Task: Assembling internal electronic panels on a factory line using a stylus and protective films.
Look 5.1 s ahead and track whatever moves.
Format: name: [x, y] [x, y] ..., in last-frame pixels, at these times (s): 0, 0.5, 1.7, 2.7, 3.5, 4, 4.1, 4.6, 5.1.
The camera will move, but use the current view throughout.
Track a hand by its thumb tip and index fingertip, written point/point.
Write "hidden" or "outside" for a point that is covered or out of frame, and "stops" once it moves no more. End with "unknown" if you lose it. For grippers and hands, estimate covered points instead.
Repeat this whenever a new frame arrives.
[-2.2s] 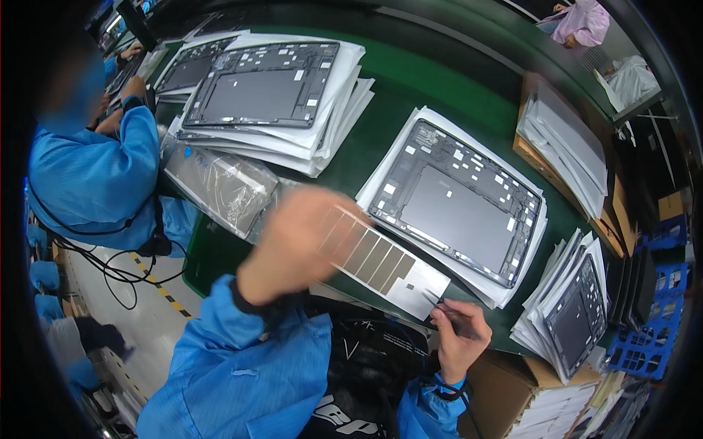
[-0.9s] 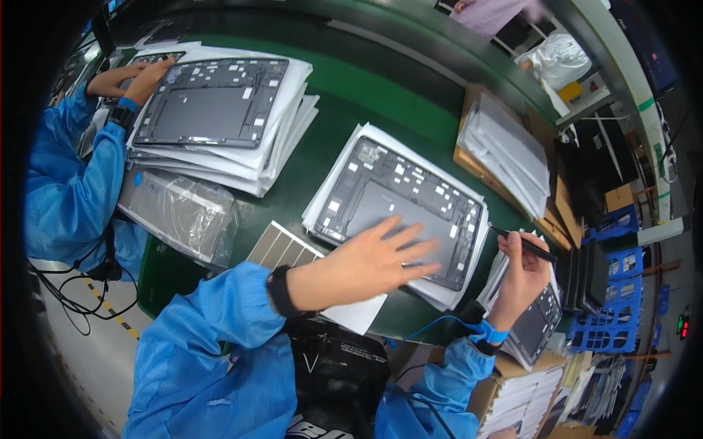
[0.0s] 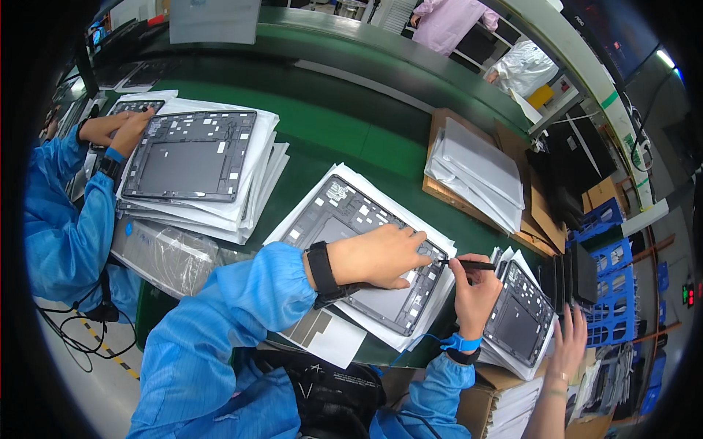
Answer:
black tweezers: [468, 264] [469, 265] [425, 338] [438, 323] [441, 326] [381, 324] [384, 328] [398, 356] [362, 343]
gray tablet shell on white liner: [360, 250] [360, 250] [367, 258] [372, 251] [355, 239] [174, 144] [178, 146] [179, 157] [179, 157]
white sheet of gray adhesive strips: [313, 330] [313, 330] [313, 330] [313, 330] [313, 330] [313, 330] [313, 330] [313, 330] [286, 316]
left hand: [401, 284]/[427, 260] [414, 283]/[435, 258] [281, 241]/[270, 241] [285, 238]/[279, 240] [310, 277]/[309, 253] [128, 163]/[131, 163] [132, 165]/[123, 165] [263, 314]/[267, 297] [312, 341]/[326, 311]
right hand: [454, 260]/[461, 259] [454, 261]/[461, 261] [408, 333]/[407, 346] [425, 314]/[437, 306] [431, 317]/[427, 310] [374, 328]/[386, 315] [392, 335]/[395, 326] [373, 346]/[387, 343] [338, 343]/[354, 334]

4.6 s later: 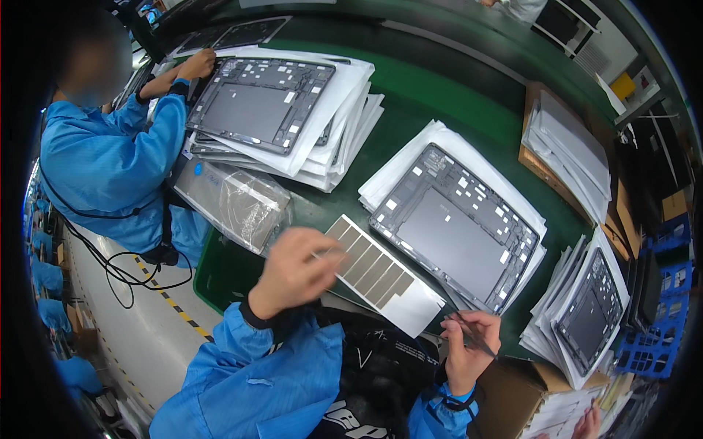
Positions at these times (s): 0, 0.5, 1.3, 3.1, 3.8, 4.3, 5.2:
black tweezers: [471, 334] [437, 314] [445, 308] [447, 324] [564, 272] [561, 259] [556, 259]
white sheet of gray adhesive strips: [380, 274] [372, 274] [373, 274] hidden [393, 284] stops
left hand: [339, 267]/[349, 249] [385, 303]/[408, 273] [387, 300]/[413, 277] unknown
right hand: [449, 318]/[463, 317] [413, 310]/[431, 303] [426, 300]/[440, 299] [426, 319]/[442, 316] [554, 258]/[561, 262] [549, 250]/[557, 254] [540, 250]/[549, 251]

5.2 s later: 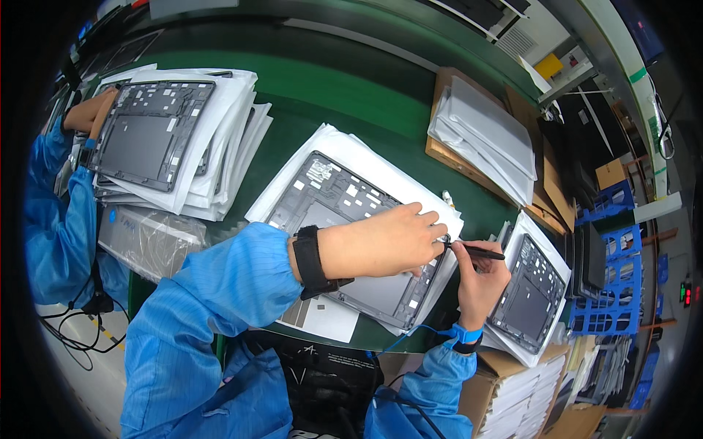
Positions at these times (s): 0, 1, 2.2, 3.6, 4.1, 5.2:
black tweezers: [477, 251] [468, 243] [447, 251] [466, 245] hidden [499, 296]
gray tablet shell on white liner: [354, 233] [354, 233] [348, 236] [169, 110] [159, 129] [159, 129]
left hand: [411, 274]/[428, 247] [405, 262]/[430, 236] [263, 215]/[248, 194] [104, 122]/[109, 134] [147, 176]/[134, 162] [175, 217]/[144, 177]
right hand: [457, 244]/[468, 244] [453, 239]/[465, 241] [441, 259]/[439, 241] [454, 243]/[453, 231] [482, 245]/[465, 241] [490, 283]/[482, 275]

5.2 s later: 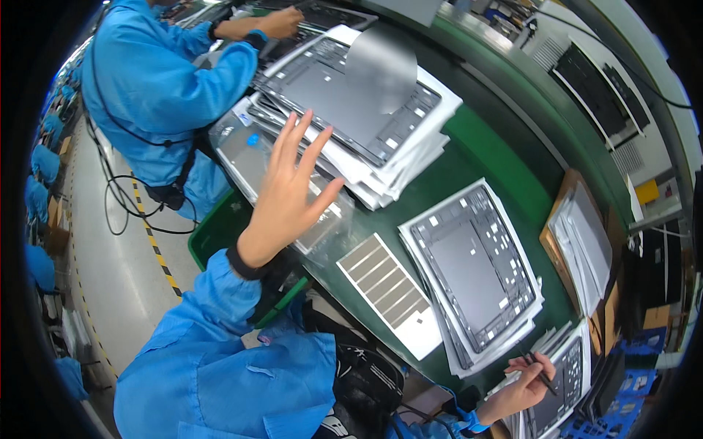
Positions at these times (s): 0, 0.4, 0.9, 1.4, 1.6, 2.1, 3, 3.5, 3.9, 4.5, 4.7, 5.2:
black tweezers: [542, 375] [467, 379] [446, 361] [442, 356] [444, 353] [468, 361] [547, 312] [545, 311] [544, 309] [548, 317] [549, 318] [545, 323]
white sheet of gray adhesive strips: [390, 295] [390, 295] [392, 299] [391, 299] [391, 299] [395, 301] [415, 323] stops
left hand: [335, 183]/[330, 132] [396, 330]/[420, 317] [397, 345]/[421, 324] [396, 347]/[421, 321] [396, 347]/[421, 321] [398, 348]/[423, 322] [473, 321]/[516, 297] [473, 320]/[515, 292] [485, 319]/[518, 290] [490, 320]/[519, 297] [494, 315]/[523, 294] [416, 220]/[418, 202]
right hand: [542, 362]/[537, 355] [449, 365]/[464, 363] [427, 351]/[444, 352] [423, 347]/[438, 347] [425, 345]/[440, 344] [447, 350]/[463, 351] [537, 305]/[543, 308] [535, 304]/[541, 306] [534, 303]/[541, 306] [539, 309]/[544, 312] [539, 309]/[545, 312] [535, 315]/[541, 317]

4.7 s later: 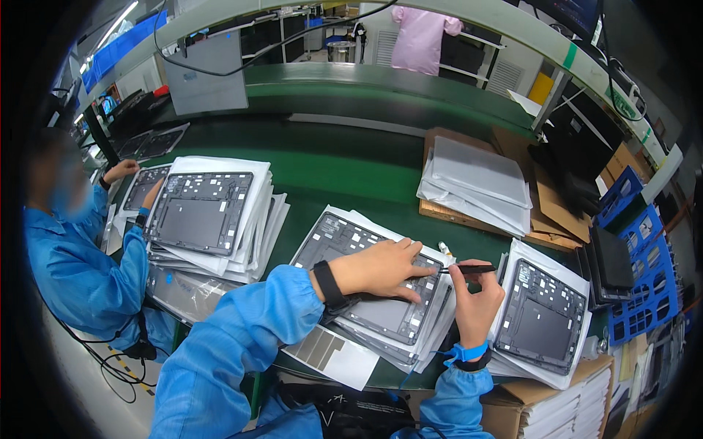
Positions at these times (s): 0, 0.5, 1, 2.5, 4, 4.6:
black tweezers: [469, 269] [469, 276] [477, 275] [474, 272] [388, 367] [394, 381]
gray tablet shell on white liner: [366, 277] [366, 277] [361, 269] [202, 206] stops
white sheet of gray adhesive strips: [330, 353] [330, 353] [330, 353] [308, 345] [313, 352] [318, 352]
left hand: [417, 301]/[434, 267] [295, 271]/[289, 257] [291, 241]/[300, 248] [324, 370]/[332, 353] [343, 374]/[351, 350] [343, 380]/[358, 362]
right hand: [453, 269]/[462, 267] [451, 277]/[460, 274] [461, 274]/[467, 273] [461, 270]/[466, 269] [373, 364]/[378, 360] [374, 378]/[384, 374]

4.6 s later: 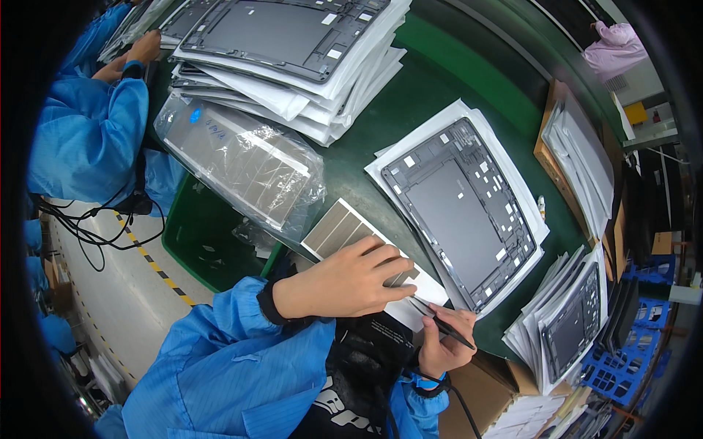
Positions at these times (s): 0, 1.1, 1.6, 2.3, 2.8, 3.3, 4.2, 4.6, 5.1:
black tweezers: [444, 325] [567, 295] [552, 267] [550, 265] [549, 262] [552, 261] [555, 274] stops
gray tablet shell on white liner: [459, 213] [459, 213] [459, 213] [459, 213] [459, 213] [459, 213] [459, 213] [452, 203] [430, 123]
white sheet of gray adhesive strips: [375, 262] [396, 288] stops
left hand: [385, 303]/[414, 289] [438, 298]/[468, 286] [464, 279]/[504, 257] [489, 268]/[509, 244] [492, 262]/[514, 242] [490, 261]/[514, 238] [439, 150]/[430, 131] [407, 146]/[391, 136] [334, 38]/[332, 49]
right hand: [420, 312]/[438, 313] [556, 281]/[561, 283] [541, 255]/[546, 259] [538, 255]/[544, 257] [536, 253]/[542, 256] [542, 252]/[547, 256] [546, 259]/[551, 262] stops

